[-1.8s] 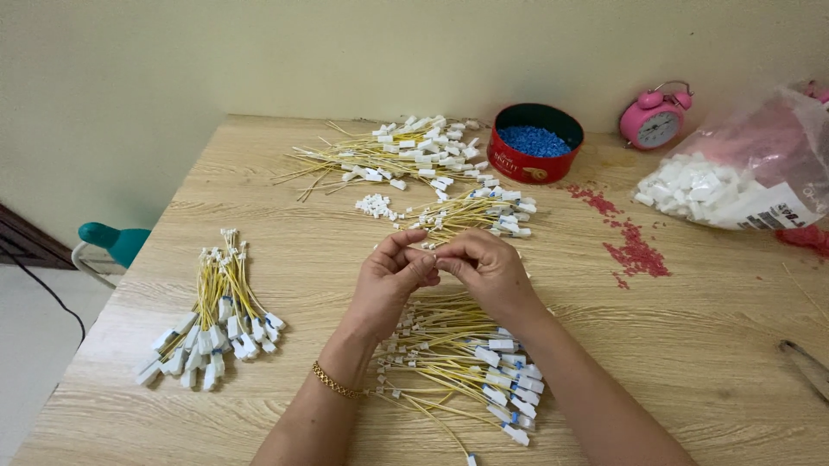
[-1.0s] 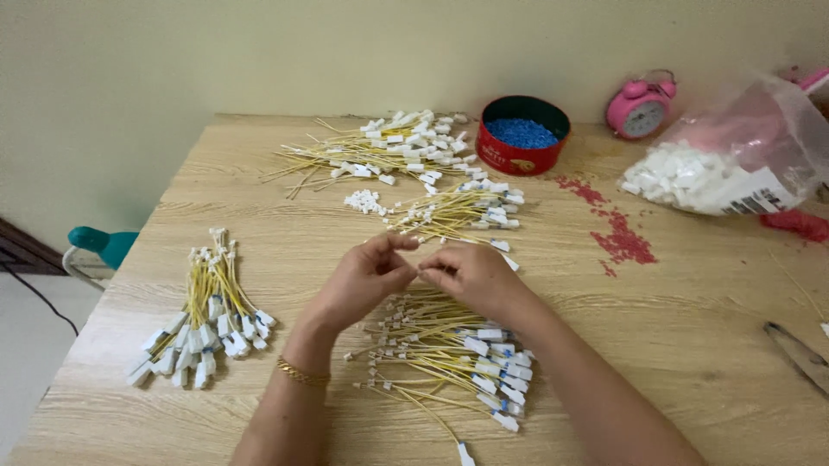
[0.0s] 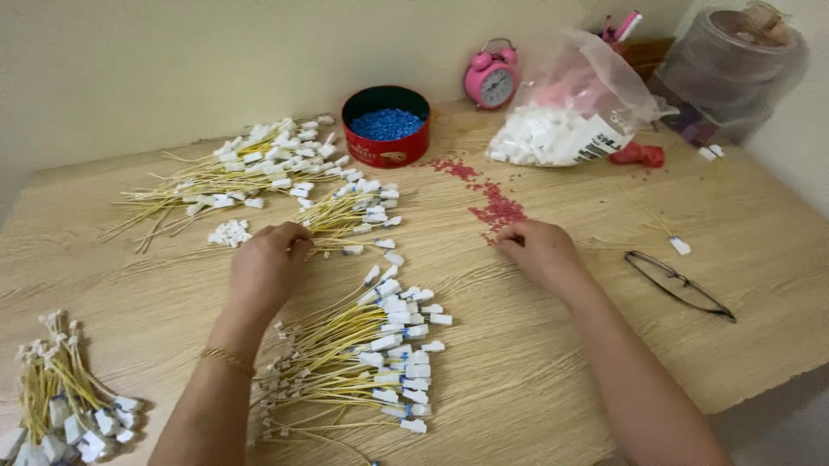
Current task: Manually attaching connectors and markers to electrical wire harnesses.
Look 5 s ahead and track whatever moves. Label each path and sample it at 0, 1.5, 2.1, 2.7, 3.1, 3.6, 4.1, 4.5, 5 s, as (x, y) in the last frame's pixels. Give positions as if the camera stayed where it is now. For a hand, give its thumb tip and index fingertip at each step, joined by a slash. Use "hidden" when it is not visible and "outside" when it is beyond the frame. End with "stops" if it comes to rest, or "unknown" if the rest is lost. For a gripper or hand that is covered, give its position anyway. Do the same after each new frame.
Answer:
yellow wire with white connectors: (329, 243) (282, 286) (284, 294) (284, 299) (284, 302) (314, 327) hidden hidden hidden
yellow wire with white connectors: hidden hidden hidden hidden hidden hidden (323, 241) (322, 243) (282, 254)
left hand: (308, 241)/(306, 235) (271, 290)/(271, 270) (278, 295)/(277, 271) (275, 299)/(271, 269) (280, 305)/(277, 271) (277, 295)/(268, 301) (294, 238)/(301, 234) (305, 242)/(304, 240) (267, 256)/(267, 254)
right hand: (500, 247)/(503, 244) (294, 285)/(287, 277) (284, 298)/(279, 292) (290, 300)/(284, 294) (292, 303)/(284, 299) (328, 318)/(332, 313) (498, 230)/(501, 225) (476, 235)/(487, 234) (475, 217)/(485, 221)

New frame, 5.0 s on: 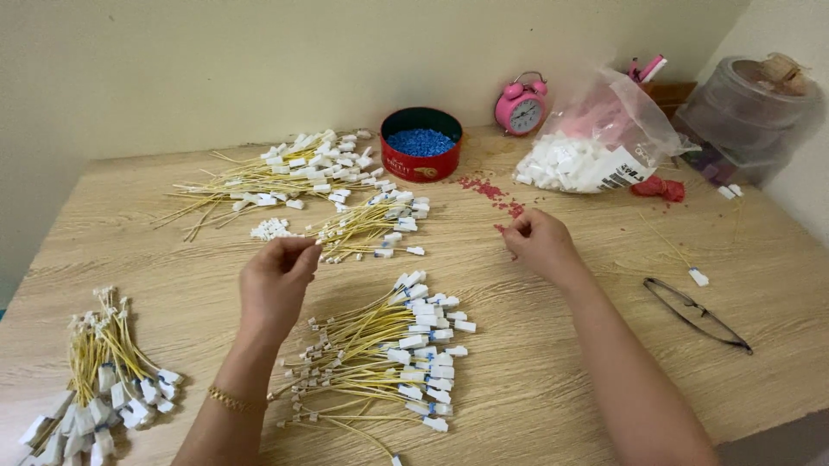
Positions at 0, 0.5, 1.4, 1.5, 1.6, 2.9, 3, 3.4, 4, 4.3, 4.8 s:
yellow wire with white connectors: (329, 250) (321, 268) (323, 271) (322, 272) (322, 272) (323, 274) (323, 273) (321, 271) (322, 276) stops
left hand: (316, 250)/(315, 249) (309, 273)/(313, 264) (312, 272)/(318, 264) (313, 272)/(320, 265) (312, 273)/(320, 266) (310, 274)/(310, 258) (311, 277)/(309, 258) (312, 277)/(308, 256) (317, 280)/(313, 257) stops
right hand: (505, 234)/(513, 239) (369, 248)/(359, 249) (342, 265)/(332, 264) (335, 269)/(328, 264) (332, 271)/(327, 264) (333, 271)/(331, 266) (333, 269)/(329, 262) (332, 270)/(325, 263) (326, 284)/(324, 277) (327, 286)/(325, 278) (329, 280)/(318, 276)

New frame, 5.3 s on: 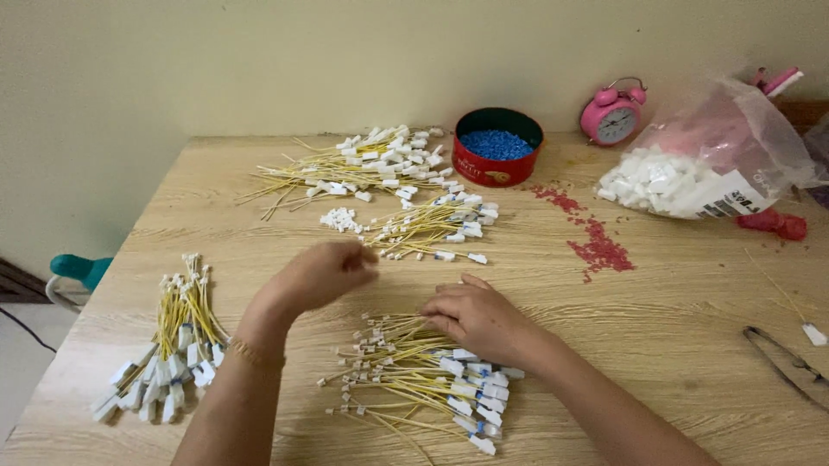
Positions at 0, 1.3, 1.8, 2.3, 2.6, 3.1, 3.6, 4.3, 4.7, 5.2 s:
yellow wire with white connectors: hidden (363, 206) (389, 262) (385, 265) (388, 272) (388, 278) (388, 279) (410, 304) hidden hidden
left hand: (374, 275)/(371, 262) (361, 184)/(359, 183) (368, 260)/(376, 251) (376, 268)/(383, 261) (378, 273)/(376, 255) (380, 278)/(378, 257) (383, 283)/(381, 257) (389, 303)/(375, 309) (448, 292)/(442, 291) (444, 284)/(440, 283)
right hand: (427, 325)/(426, 319) (583, 270)/(587, 277) (440, 265)/(433, 256) (390, 274)/(388, 267) (390, 277)/(388, 273) (390, 283)/(387, 277) (394, 283)/(385, 280) (526, 258)/(522, 249) (629, 277)/(631, 270) (589, 281)/(601, 279)

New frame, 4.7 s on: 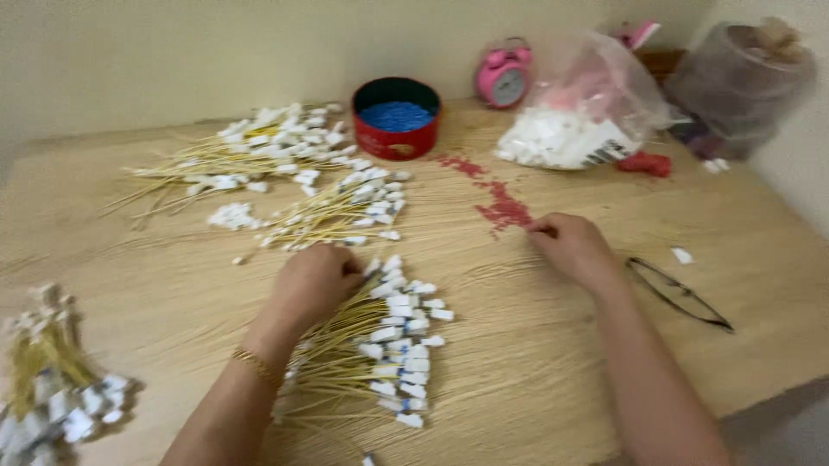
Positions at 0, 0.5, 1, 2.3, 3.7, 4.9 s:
yellow wire with white connectors: hidden (363, 267) (306, 257) (293, 280) (302, 288) hidden
left hand: (362, 280)/(357, 279) (357, 272)/(353, 271) (290, 261)/(298, 256) (287, 282)/(284, 256) (281, 301)/(291, 279) (250, 266)/(245, 269)
right hand: (535, 235)/(537, 228) (501, 244)/(512, 241) (488, 230)/(499, 235) (296, 289)/(294, 282) (316, 287)/(320, 280) (456, 226)/(460, 198)

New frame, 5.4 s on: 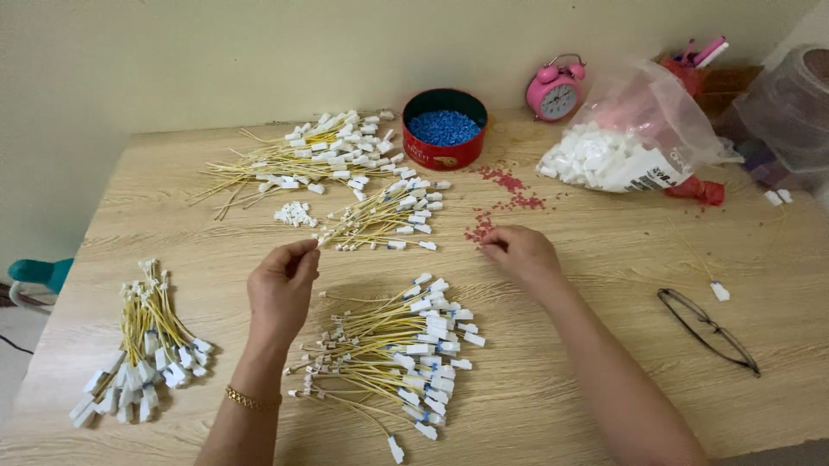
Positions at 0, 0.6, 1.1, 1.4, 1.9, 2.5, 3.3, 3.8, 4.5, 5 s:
yellow wire with white connectors: (320, 243) (292, 252) (315, 261) (323, 267) (331, 268) (331, 271) (336, 275) stops
left hand: (316, 255)/(316, 246) (287, 257)/(287, 246) (308, 267)/(308, 256) (315, 270)/(319, 259) (323, 272)/(324, 261) (325, 275)/(325, 261) (327, 279)/(325, 261) stops
right hand: (486, 248)/(489, 246) (465, 242)/(472, 244) (377, 252)/(369, 249) (351, 266)/(347, 261) (341, 277)/(338, 268) (336, 276)/(335, 267) (338, 278)/(341, 272) stops

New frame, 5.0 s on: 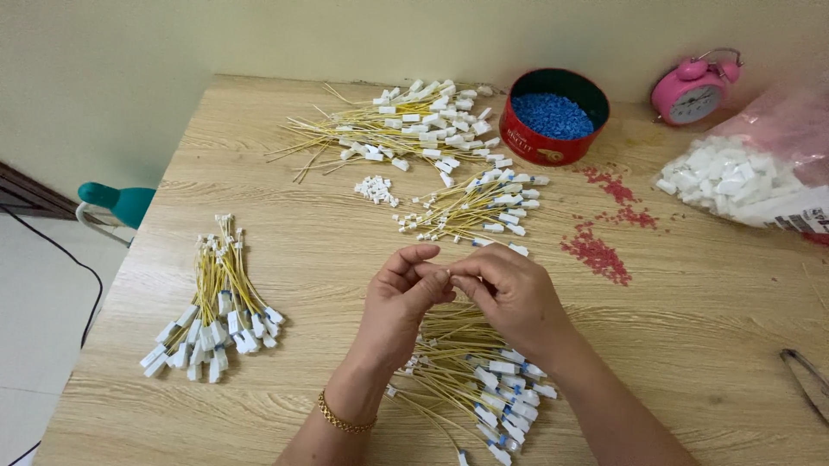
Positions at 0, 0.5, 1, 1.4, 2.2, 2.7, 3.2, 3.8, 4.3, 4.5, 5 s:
yellow wire with white connectors: (448, 272) (447, 276) (438, 291) (439, 301) hidden hidden hidden hidden hidden hidden hidden
yellow wire with white connectors: hidden hidden hidden hidden (486, 185) (414, 219) (417, 250) (423, 244) (424, 248) (425, 252) (430, 260)
left hand: (440, 274)/(436, 252) (436, 273)/(434, 248) (429, 292)/(428, 266) (416, 268)/(413, 265) (483, 179)/(478, 174) (411, 231)/(410, 221) (410, 260)/(412, 247) (417, 255)/(419, 244) (415, 257)/(420, 246) (418, 260)/(420, 250) (420, 263)/(419, 247)
right hand: (454, 282)/(453, 272) (455, 285)/(446, 270) (445, 292)/(432, 283) (449, 314)/(450, 298) (610, 237)/(609, 232) (561, 232)/(568, 234) (576, 219)/(580, 220) (564, 225)/(569, 229) (464, 262)/(453, 254) (453, 264)/(442, 255) (442, 265)/(441, 257)

